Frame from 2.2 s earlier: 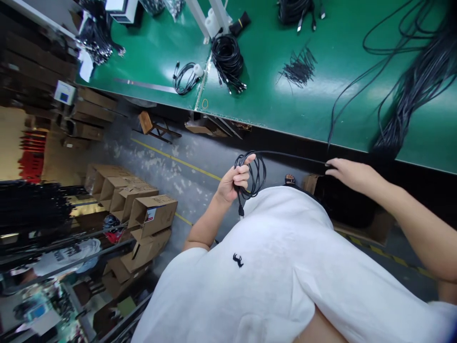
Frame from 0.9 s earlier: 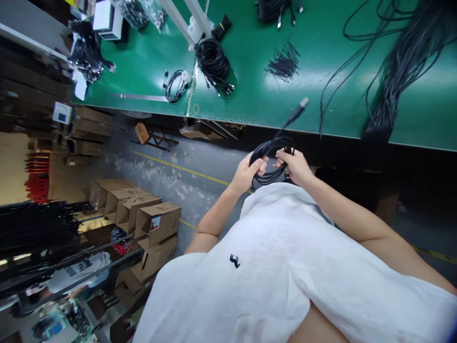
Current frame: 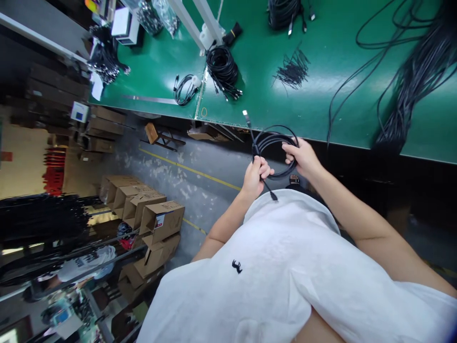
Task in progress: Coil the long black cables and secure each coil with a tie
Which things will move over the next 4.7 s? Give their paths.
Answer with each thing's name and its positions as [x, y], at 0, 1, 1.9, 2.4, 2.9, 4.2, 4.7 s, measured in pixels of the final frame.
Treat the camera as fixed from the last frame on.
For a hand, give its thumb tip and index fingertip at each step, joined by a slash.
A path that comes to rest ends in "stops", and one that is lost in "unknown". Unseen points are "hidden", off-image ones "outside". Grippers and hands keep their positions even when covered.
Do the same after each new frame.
black USB cable: hidden hidden [305, 129] [287, 138] [299, 163] [277, 164] [273, 171]
left hand: [258, 152]/[264, 164] [260, 146]/[267, 150] [309, 141]/[312, 145] [249, 134]/[256, 134] [298, 155]/[300, 165] [278, 156]/[287, 156] [263, 142]/[269, 146]
right hand: [280, 146]/[286, 143] [290, 138]/[292, 145] outside [339, 154]/[338, 156] [312, 146]/[311, 150] [288, 150]/[282, 153] [307, 185]/[301, 185]

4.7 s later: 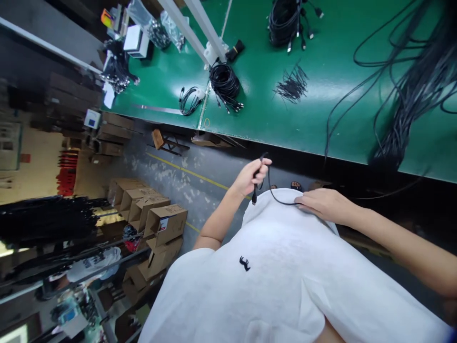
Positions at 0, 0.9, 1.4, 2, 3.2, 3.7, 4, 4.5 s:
black USB cable: [270, 187] [256, 169] [285, 184] [268, 170] [279, 176] [257, 167] [274, 174] [263, 176]
left hand: [261, 160]/[266, 164] [245, 161]/[250, 155] [281, 178]/[283, 185] [281, 174]/[281, 176] [286, 185]/[287, 187] [250, 160]/[253, 161] [285, 183]/[284, 184] [244, 164]/[248, 170]
right hand: [303, 202]/[298, 200] [323, 195]/[317, 194] [302, 165]/[298, 170] [298, 196]/[298, 197] [294, 187]/[293, 192] [327, 187]/[329, 192] [288, 199]/[293, 201] [365, 165]/[363, 169]

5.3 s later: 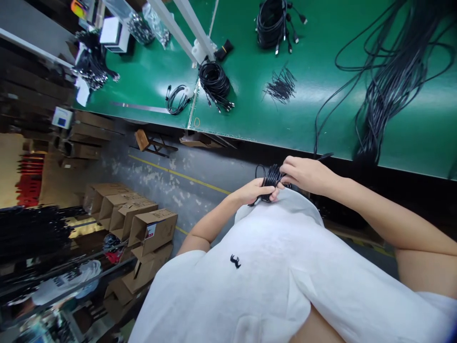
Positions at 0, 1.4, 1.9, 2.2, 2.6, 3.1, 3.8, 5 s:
black USB cable: [271, 181] [240, 173] [250, 140] [256, 133] [255, 128] [251, 120] [244, 104] [259, 135]
black twist tie: hidden hidden hidden hidden hidden hidden [299, 81] [256, 136]
left hand: [276, 189]/[281, 189] [238, 166]/[241, 176] [252, 143]/[252, 155] [257, 131]/[261, 141] [247, 118]/[261, 133] [247, 100]/[253, 117] [248, 96]/[255, 110] [253, 129]/[254, 136]
right hand: [281, 177]/[284, 173] [245, 162]/[236, 160] [245, 149]/[250, 156] [254, 137]/[256, 142] [259, 123]/[251, 126] [255, 125]/[260, 137] [295, 86]/[299, 87] [255, 133]/[255, 139]

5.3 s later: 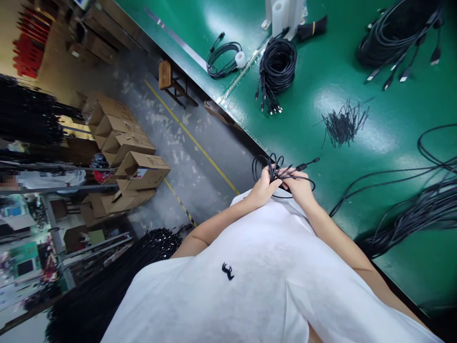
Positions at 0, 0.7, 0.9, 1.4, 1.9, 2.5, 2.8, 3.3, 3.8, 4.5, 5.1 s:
black USB cable: [280, 175] [280, 188] [281, 188] [284, 185] [285, 152] [300, 160] [306, 160] [290, 147] [318, 152] [303, 127] [270, 67]
black twist tie: [281, 178] [282, 175] [283, 174] [284, 171] [289, 149] [302, 150] [301, 143] [298, 143] [304, 158] hidden hidden
left hand: [280, 179]/[278, 167] [281, 177]/[283, 173] [284, 177]/[286, 183] [292, 172]/[286, 177] [283, 158]/[291, 135] [305, 165]/[301, 161] [305, 154]/[300, 147] [303, 149]/[304, 148] [306, 153]/[305, 159] [291, 109]/[292, 113] [261, 63]/[258, 53]
right hand: [279, 173]/[277, 174] [283, 180]/[274, 179] [287, 184]/[280, 183] [290, 176]/[286, 174] [289, 155]/[294, 157] [306, 152]/[308, 154] [307, 146]/[307, 148] [302, 147]/[302, 149] [305, 158]/[305, 172] [315, 115]/[315, 119] [286, 171]/[283, 171]

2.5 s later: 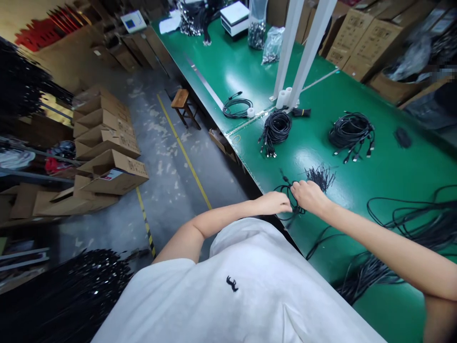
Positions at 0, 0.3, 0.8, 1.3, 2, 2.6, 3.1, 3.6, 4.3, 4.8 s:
black USB cable: [287, 200] [291, 201] [280, 187] [304, 197] [293, 173] [271, 125] [280, 120] stops
black USB cable: hidden hidden hidden hidden hidden hidden hidden [326, 319] outside outside
left hand: [292, 205]/[288, 201] [292, 196]/[288, 189] [291, 191]/[291, 190] [295, 195]/[292, 200] [285, 158]/[286, 161] [266, 120]/[265, 114] [266, 148]/[269, 144] [274, 270]/[279, 269] outside outside
right hand: [293, 194]/[294, 196] [294, 189]/[294, 191] [291, 189]/[290, 191] [294, 199]/[293, 211] [303, 168]/[301, 170] [272, 207]/[269, 206] [283, 255]/[285, 259] [319, 324]/[310, 332] [318, 329]/[319, 332] unknown

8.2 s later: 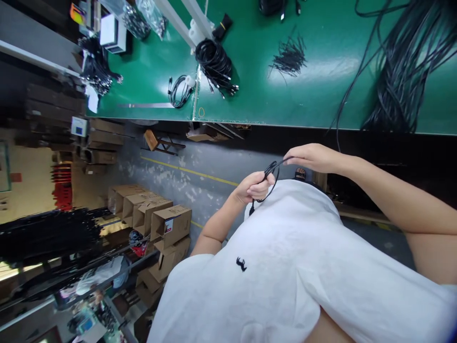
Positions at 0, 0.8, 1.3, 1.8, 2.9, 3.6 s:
black USB cable: [267, 179] [279, 176] [267, 166] [242, 167] [269, 164] [243, 161]
left hand: [260, 168]/[264, 180] [290, 172]/[293, 183] [246, 151]/[251, 155] [244, 153]/[250, 152] [280, 168]/[284, 174] [258, 157]/[259, 159]
right hand: [291, 157]/[289, 161] [300, 164]/[303, 168] [343, 149]/[341, 155] [304, 176]/[300, 177] [287, 166]/[296, 171] [288, 187]/[297, 188]

